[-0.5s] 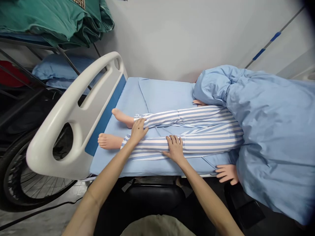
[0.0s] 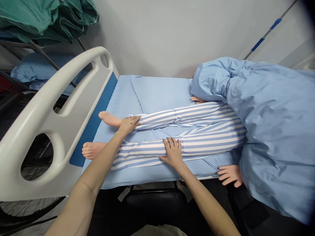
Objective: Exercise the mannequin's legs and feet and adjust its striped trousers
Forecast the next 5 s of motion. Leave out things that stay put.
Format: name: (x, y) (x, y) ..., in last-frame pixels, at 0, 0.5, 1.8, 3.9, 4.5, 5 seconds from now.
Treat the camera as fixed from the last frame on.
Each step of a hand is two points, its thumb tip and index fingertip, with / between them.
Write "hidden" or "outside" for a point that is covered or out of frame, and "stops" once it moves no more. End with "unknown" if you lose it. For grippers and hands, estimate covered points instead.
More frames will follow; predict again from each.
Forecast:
left hand: (140, 123)/(142, 119) (138, 120)/(138, 122) (154, 103)/(151, 105) (149, 127)/(146, 131) (70, 210)/(68, 213) outside
right hand: (161, 155)/(163, 141) (159, 129)/(162, 133) (168, 102)/(171, 104) (198, 107)/(198, 107) (170, 144)/(170, 143) (152, 152)/(153, 153)

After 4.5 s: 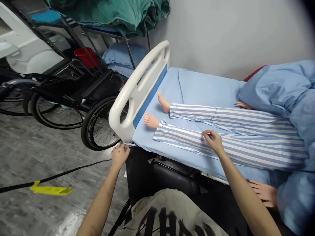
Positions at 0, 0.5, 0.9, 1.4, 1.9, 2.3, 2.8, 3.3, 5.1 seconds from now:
black cable with yellow tag: (59, 175) (95, 207) (74, 195) (109, 145) stops
left hand: (127, 149)/(125, 150) (121, 177)/(116, 183) (92, 182)/(82, 191) (151, 165)/(150, 168) (186, 121)/(182, 125) (188, 118)/(185, 121) (185, 101)/(184, 103) (184, 99)/(183, 101) (226, 106)/(221, 107)
right hand: (205, 134)/(204, 133) (190, 133)/(190, 135) (170, 122)/(171, 125) (165, 120)/(170, 125) (190, 121)/(194, 128) (194, 117)/(197, 123) (188, 101)/(190, 105) (186, 97)/(188, 101) (265, 102)/(265, 105)

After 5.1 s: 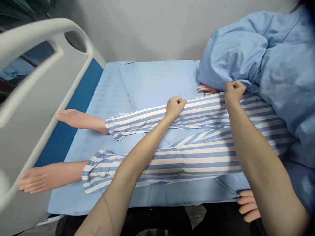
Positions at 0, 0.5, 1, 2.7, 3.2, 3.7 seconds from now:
left hand: (185, 101)/(178, 107) (141, 98)/(136, 107) (113, 96)/(114, 105) (187, 94)/(184, 100) (194, 98)/(190, 102) (139, 96)/(136, 102)
right hand: (229, 82)/(231, 86) (187, 96)/(190, 102) (120, 101)/(128, 108) unknown

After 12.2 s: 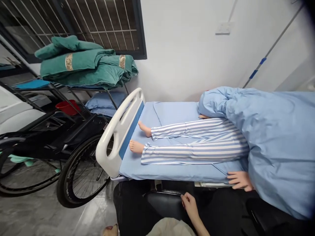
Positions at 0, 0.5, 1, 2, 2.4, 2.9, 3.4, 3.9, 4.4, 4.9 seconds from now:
left hand: (122, 226)/(123, 231) (146, 180)/(147, 186) (157, 141)/(155, 145) (188, 137)/(184, 142) (198, 138)/(194, 143) (209, 136)/(207, 144) (177, 141)/(175, 149) (158, 143)/(157, 149) (155, 139)/(155, 145) (164, 140)/(163, 147)
right hand: (186, 190)/(192, 200) (158, 147)/(163, 152) (164, 139)/(169, 143) (192, 141)/(196, 147) (213, 136)/(217, 143) (228, 132)/(231, 140) (225, 134)/(228, 142) (180, 133)/(184, 140) (158, 137)/(162, 143) (170, 138)/(175, 144)

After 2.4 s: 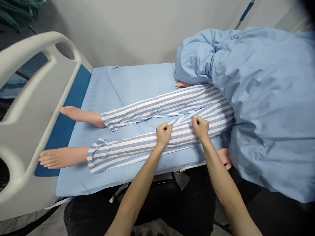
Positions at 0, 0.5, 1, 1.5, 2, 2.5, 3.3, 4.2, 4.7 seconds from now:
left hand: (173, 124)/(166, 133) (188, 119)/(185, 131) (134, 142)/(133, 155) (108, 144)/(108, 154) (100, 139)/(103, 149) (117, 138)/(117, 149) (144, 136)/(141, 145) (175, 130)/(172, 132) (176, 132)/(173, 134)
right hand: (193, 117)/(199, 126) (214, 108)/(215, 119) (208, 111)/(211, 121) (136, 127)/(146, 138) (101, 137)/(114, 144) (123, 135)/(136, 142) (154, 133)/(159, 136) (192, 120)/(197, 124) (199, 117)/(201, 121)

